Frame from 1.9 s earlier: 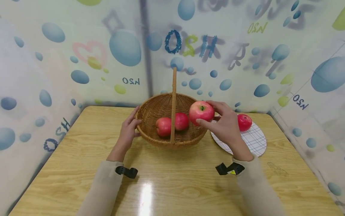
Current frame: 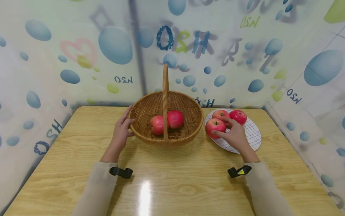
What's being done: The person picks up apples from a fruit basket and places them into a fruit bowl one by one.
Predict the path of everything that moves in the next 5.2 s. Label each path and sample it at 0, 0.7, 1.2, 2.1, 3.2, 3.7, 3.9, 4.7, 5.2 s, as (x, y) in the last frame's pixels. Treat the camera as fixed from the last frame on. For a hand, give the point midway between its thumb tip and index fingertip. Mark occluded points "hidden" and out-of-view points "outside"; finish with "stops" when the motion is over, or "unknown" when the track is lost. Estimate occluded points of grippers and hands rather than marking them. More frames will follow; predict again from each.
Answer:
right hand: (213, 124) (213, 125) (214, 126) (216, 127) (219, 127) (226, 122) (225, 121) (206, 119) (192, 117)

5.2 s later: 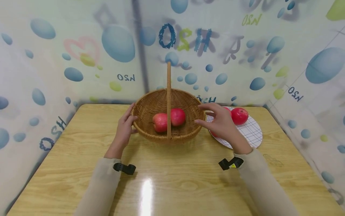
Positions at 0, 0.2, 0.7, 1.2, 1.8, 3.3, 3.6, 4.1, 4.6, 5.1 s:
red apple: (177, 117) (177, 117) (177, 117) (177, 117) (177, 117) (175, 116) (175, 115) (177, 111) (181, 107) (194, 105)
right hand: (194, 115) (188, 113) (180, 109) (176, 110) (172, 112) (168, 117) (170, 114) (172, 111) (174, 107) (189, 104)

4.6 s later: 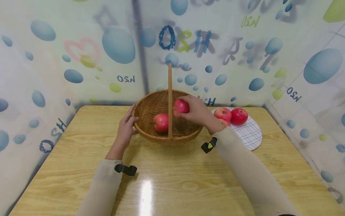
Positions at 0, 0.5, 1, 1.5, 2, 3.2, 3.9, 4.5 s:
red apple: (182, 108) (194, 106) (210, 110) (222, 113) (233, 112) (243, 121) (240, 128) (240, 128)
right hand: (175, 108) (189, 104) (207, 107) (223, 110) (234, 109) (245, 117) (242, 123) (240, 124)

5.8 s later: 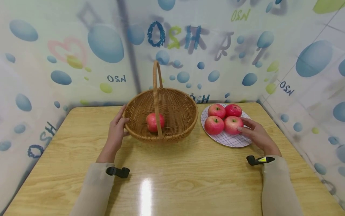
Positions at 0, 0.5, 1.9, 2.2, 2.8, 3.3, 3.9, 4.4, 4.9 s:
right hand: (235, 123) (235, 122) (240, 111) (233, 111) (192, 112) (168, 116) (155, 119) (150, 122) (150, 121)

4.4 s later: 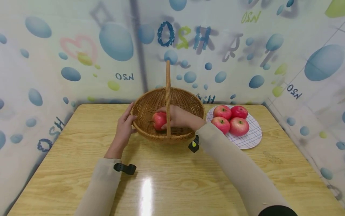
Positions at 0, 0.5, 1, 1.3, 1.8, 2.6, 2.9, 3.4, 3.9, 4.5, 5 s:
red apple: (160, 121) (161, 120) (161, 122) (161, 123) (161, 124) (170, 113) (174, 110) (184, 105) (204, 104) (229, 109) (249, 106)
right hand: (157, 121) (156, 120) (155, 120) (156, 121) (157, 123) (164, 114) (167, 110) (180, 103) (201, 100) (229, 104) (251, 101)

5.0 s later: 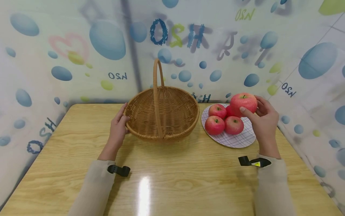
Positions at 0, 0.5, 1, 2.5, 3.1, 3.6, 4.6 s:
red apple: (244, 105) (258, 108) (254, 114) (252, 123) stops
right hand: (245, 101) (261, 103) (256, 111) (253, 120) (253, 121) (252, 122) (258, 116)

